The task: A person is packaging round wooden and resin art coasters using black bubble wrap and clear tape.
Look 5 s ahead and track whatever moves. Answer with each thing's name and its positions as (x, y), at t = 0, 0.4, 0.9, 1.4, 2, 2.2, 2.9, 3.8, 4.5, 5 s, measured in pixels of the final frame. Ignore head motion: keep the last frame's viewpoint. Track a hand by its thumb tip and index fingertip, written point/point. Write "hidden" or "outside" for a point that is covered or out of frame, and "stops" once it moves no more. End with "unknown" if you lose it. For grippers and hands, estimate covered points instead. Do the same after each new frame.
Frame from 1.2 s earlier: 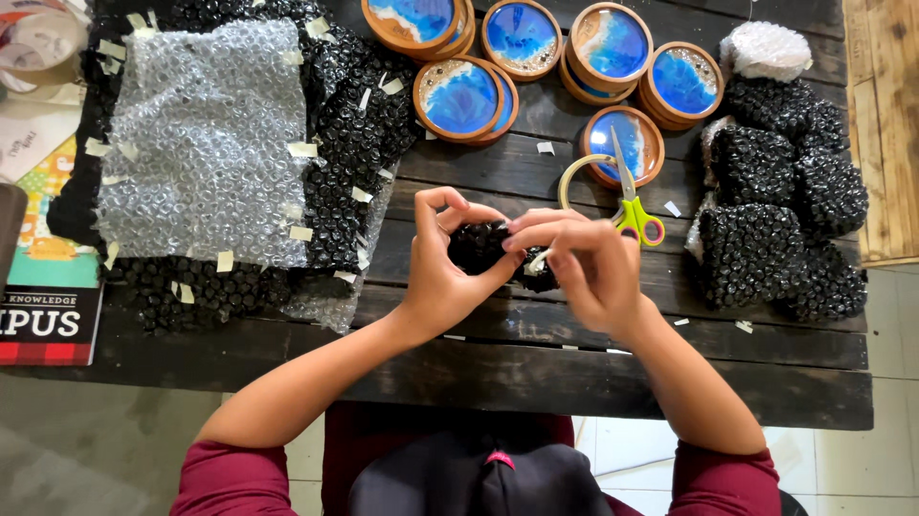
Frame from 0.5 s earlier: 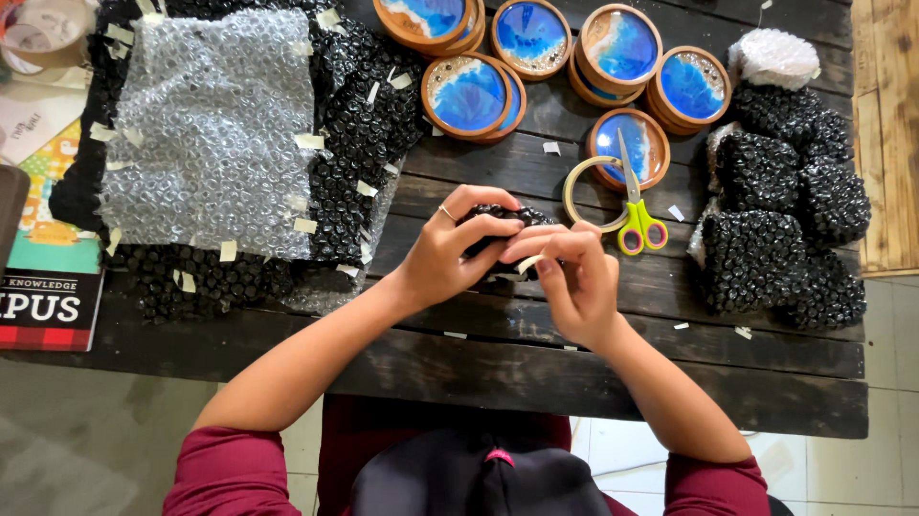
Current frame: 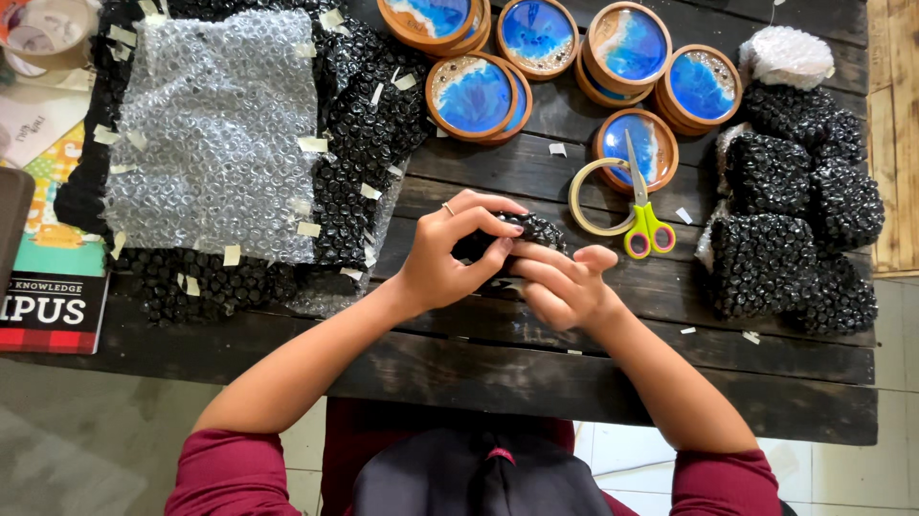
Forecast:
coaster wrapped in black bubble wrap: (508, 245) (519, 243) (523, 228) (513, 230) (495, 243) (496, 242) (504, 241) (510, 239) (514, 247) (510, 248)
small strip of tape: (510, 284) (521, 301) (585, 246) (580, 245) (521, 241) (519, 240) (518, 238) (520, 230) (526, 233) (545, 236)
left hand: (509, 236)/(517, 233) (521, 233)/(521, 228) (518, 226)/(505, 179) (507, 227)/(491, 185) (489, 205)/(482, 196) (502, 196)/(495, 183) (503, 187)/(495, 189) (513, 208)/(505, 207) (500, 205)/(494, 204) (445, 165)/(443, 169)
right hand: (526, 288)/(529, 296) (529, 298)/(533, 307) (603, 245)/(598, 243) (594, 241)/(590, 244) (533, 238)/(533, 244) (531, 237)/(532, 245) (532, 236)/(532, 243) (530, 227)/(536, 238) (542, 228)/(541, 239) (561, 232)/(557, 243)

